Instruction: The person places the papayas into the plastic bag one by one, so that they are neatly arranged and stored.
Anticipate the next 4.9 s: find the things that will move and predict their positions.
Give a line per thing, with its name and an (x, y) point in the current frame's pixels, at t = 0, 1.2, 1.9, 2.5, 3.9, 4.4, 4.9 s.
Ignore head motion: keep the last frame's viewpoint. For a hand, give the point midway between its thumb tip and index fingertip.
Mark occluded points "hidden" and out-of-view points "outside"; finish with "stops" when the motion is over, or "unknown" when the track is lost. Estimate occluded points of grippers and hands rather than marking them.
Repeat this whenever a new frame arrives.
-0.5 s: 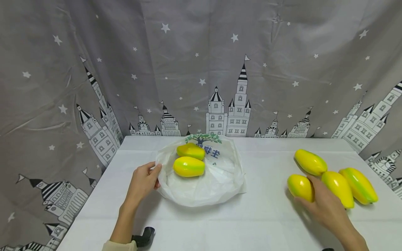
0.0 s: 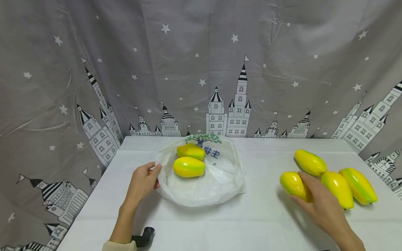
yellow-green papaya: (296, 186) (266, 187) (240, 181) (211, 176) (186, 183) stops
right hand: (286, 184) (257, 185) (232, 179) (201, 175) (179, 180) stops

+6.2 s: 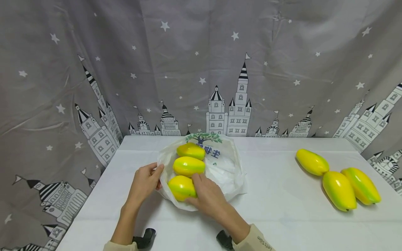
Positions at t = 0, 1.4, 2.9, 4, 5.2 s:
right hand: (180, 190) (180, 186) (203, 168) (246, 170) (290, 163)

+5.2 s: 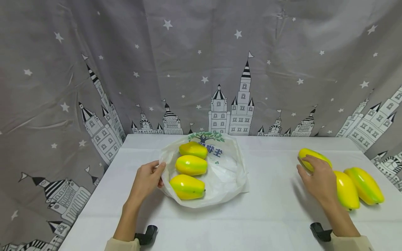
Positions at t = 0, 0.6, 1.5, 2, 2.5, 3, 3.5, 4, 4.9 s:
yellow-green papaya: (314, 160) (314, 162) (314, 161) (313, 161) (314, 162) (312, 163) (310, 163) (307, 161) (301, 159)
right hand: (293, 162) (302, 157) (301, 157) (306, 160) (306, 160) (304, 162) (303, 162) unknown

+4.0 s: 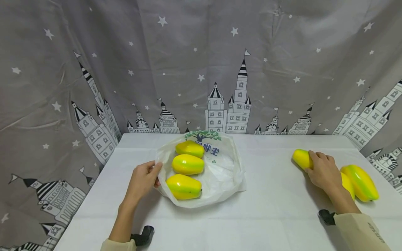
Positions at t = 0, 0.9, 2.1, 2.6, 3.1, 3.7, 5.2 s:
yellow-green papaya: (304, 160) (298, 157) (269, 159) (254, 163) (235, 160) (221, 157) (219, 156)

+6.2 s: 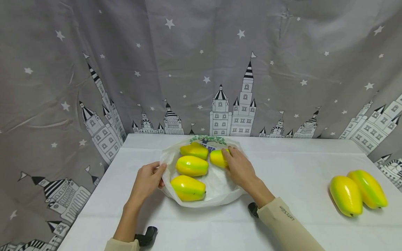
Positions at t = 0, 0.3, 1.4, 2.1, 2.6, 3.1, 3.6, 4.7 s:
right hand: (216, 157) (216, 157) (221, 162) (233, 164) (250, 164) (263, 169) (282, 174) (320, 183)

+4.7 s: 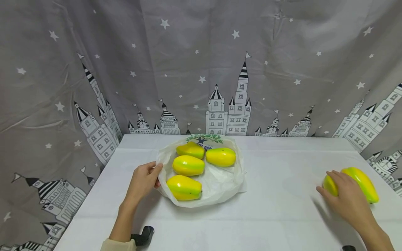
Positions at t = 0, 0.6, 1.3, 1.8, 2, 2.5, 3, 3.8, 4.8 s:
yellow-green papaya: (337, 190) (334, 190) (326, 191) (325, 191) (325, 191) (325, 191) (326, 192) (322, 187) (303, 179)
right hand: (314, 180) (320, 179) (317, 184) (315, 185) (315, 186) (316, 186) (315, 187) (312, 184) (293, 177)

